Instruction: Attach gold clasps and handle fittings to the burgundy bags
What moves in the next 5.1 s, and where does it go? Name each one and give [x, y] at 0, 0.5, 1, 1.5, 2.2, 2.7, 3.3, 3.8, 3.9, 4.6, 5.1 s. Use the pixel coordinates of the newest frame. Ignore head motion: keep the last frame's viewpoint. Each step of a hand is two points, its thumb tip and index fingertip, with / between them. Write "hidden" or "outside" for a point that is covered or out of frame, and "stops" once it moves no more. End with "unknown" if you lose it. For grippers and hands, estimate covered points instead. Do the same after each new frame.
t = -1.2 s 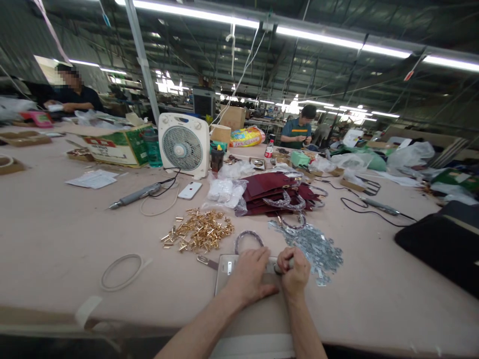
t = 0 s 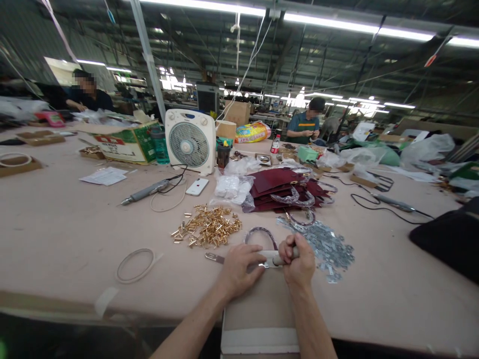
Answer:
small gray cylindrical pressing tool: [283, 257] [277, 262] [275, 264] [267, 258] [268, 260] [268, 250] [264, 255] [266, 251] stops
right hand: [298, 235]/[289, 244] [292, 245]/[283, 257] [285, 256]/[274, 263] [275, 237]/[267, 249] [277, 241]/[270, 254] [272, 219]/[268, 230] [266, 228]/[262, 242] [271, 227]/[266, 242] stops

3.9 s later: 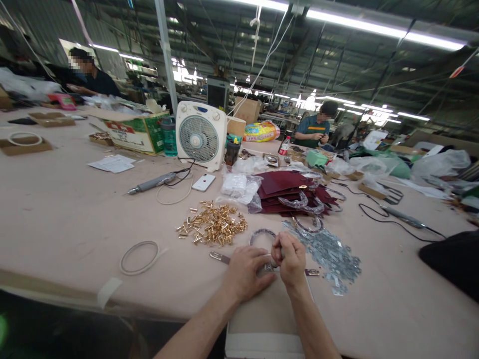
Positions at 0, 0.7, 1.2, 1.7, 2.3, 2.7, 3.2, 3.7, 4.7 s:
small gray cylindrical pressing tool: [277, 257] [274, 260] [277, 257] [286, 261] [267, 268] [276, 256] [268, 261] [276, 259] [276, 257]
left hand: [275, 277]/[276, 264] [276, 278]/[276, 262] [276, 277]/[275, 264] [277, 282]/[274, 263] [269, 271]/[268, 264] stops
right hand: [282, 233]/[276, 248] [280, 236]/[275, 250] [282, 233]/[277, 249] [299, 241]/[292, 254] [264, 250]/[263, 266] [286, 230]/[278, 241] [273, 237]/[268, 251] [287, 233]/[280, 244] [286, 241]/[279, 255]

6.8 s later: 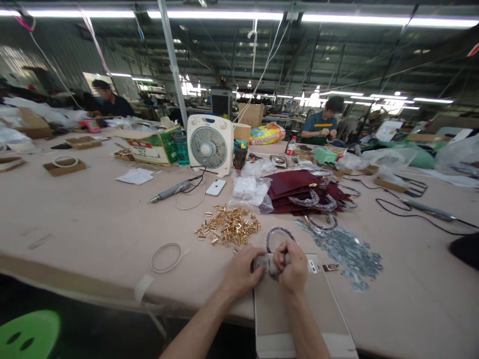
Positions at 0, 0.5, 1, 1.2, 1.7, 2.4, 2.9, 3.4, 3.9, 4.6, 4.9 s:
small gray cylindrical pressing tool: [277, 265] [279, 271] [279, 271] [279, 271] [278, 270] [277, 271] [280, 271] [274, 271] [268, 266] [267, 257] [266, 259]
left hand: [262, 269]/[267, 256] [259, 268]/[269, 253] [261, 265]/[269, 258] [260, 266]/[268, 254] [259, 267]/[269, 255] [259, 267]/[268, 255] [260, 266]/[269, 255] [261, 266]/[269, 255] [265, 265]/[266, 268] [274, 280]/[266, 264] [271, 278]/[265, 266]
right hand: [290, 242]/[282, 252] [296, 247]/[288, 257] [299, 252]/[291, 265] [297, 252]/[288, 265] [299, 253]/[290, 265] [296, 253]/[287, 265] [300, 254]/[292, 265] [289, 258]/[282, 271] [266, 256]/[262, 266] [271, 229]/[267, 240] [269, 239]/[266, 253]

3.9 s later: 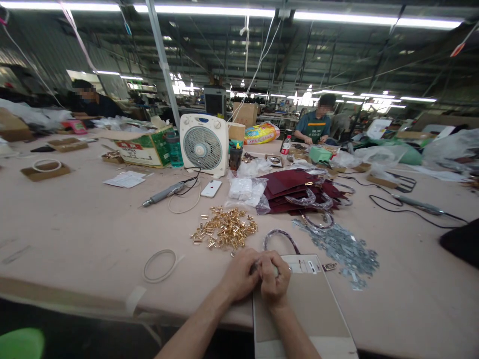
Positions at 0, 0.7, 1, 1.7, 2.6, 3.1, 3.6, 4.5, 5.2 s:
bag panel with beige backing and burgundy handle: [295, 313] [296, 312] [295, 311] [294, 311] [298, 312] [301, 318] [300, 329] stops
small gray cylindrical pressing tool: [267, 270] [266, 261] [265, 263] [274, 263] [286, 284] [402, 325] [422, 316] stops
left hand: [264, 268]/[264, 271] [273, 283]/[264, 267] [270, 282]/[264, 270] [273, 288]/[270, 267] [274, 283]/[272, 259] [265, 263]/[266, 251] [254, 253]/[260, 246] [167, 268]/[163, 256] [145, 288]/[135, 270]
right hand: [265, 260]/[261, 271] [269, 231]/[265, 243] [267, 242]/[265, 257] [286, 247]/[281, 262] [282, 271]/[282, 288] [404, 286]/[399, 298] unknown

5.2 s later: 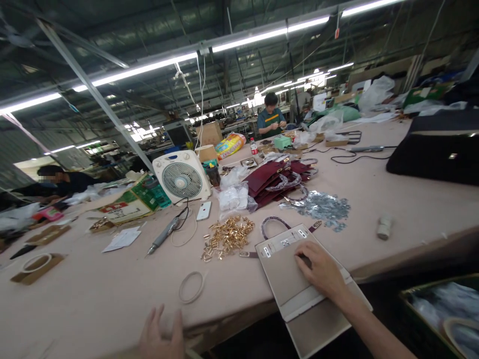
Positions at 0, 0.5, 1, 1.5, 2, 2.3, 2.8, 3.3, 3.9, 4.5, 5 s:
beige tape strip: [173, 325] [173, 325] [242, 303] [276, 281] [288, 280] [290, 277] [291, 278] [288, 277] [282, 274] stops
right hand: [300, 257]/[297, 258] [301, 257]/[297, 257] [299, 256]/[296, 256] [299, 255]/[296, 256] [299, 255]/[295, 254] [297, 257]/[293, 252] [290, 269]/[287, 269] [291, 267]/[289, 272] [315, 251]/[312, 254] [298, 226]/[300, 230] [299, 231]/[292, 223]

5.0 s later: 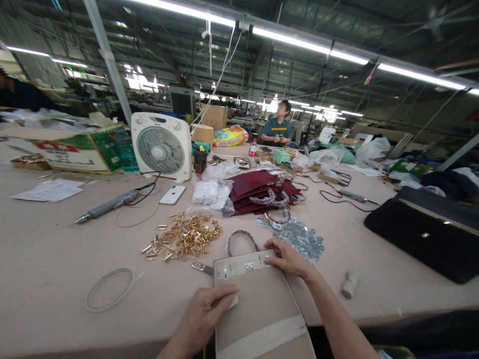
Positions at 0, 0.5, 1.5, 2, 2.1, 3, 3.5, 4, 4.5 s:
beige tape strip: [233, 301] [227, 301] [225, 297] [225, 307] [225, 308] [222, 306] [228, 311] stops
left hand: [233, 297]/[240, 295] [226, 302]/[231, 270] [224, 310]/[233, 281] [227, 301]/[233, 306] [226, 302]/[230, 312] [226, 297]/[226, 304] [231, 304]/[234, 312] [231, 301]/[234, 309] [231, 298]/[234, 306]
right hand: [268, 262]/[264, 250] [267, 250]/[266, 246] [232, 302]/[229, 306] [235, 300]/[231, 304] [234, 301]/[231, 304] [238, 330]/[235, 338] [257, 264]/[255, 270] [250, 262]/[250, 268] [249, 266]/[249, 266]

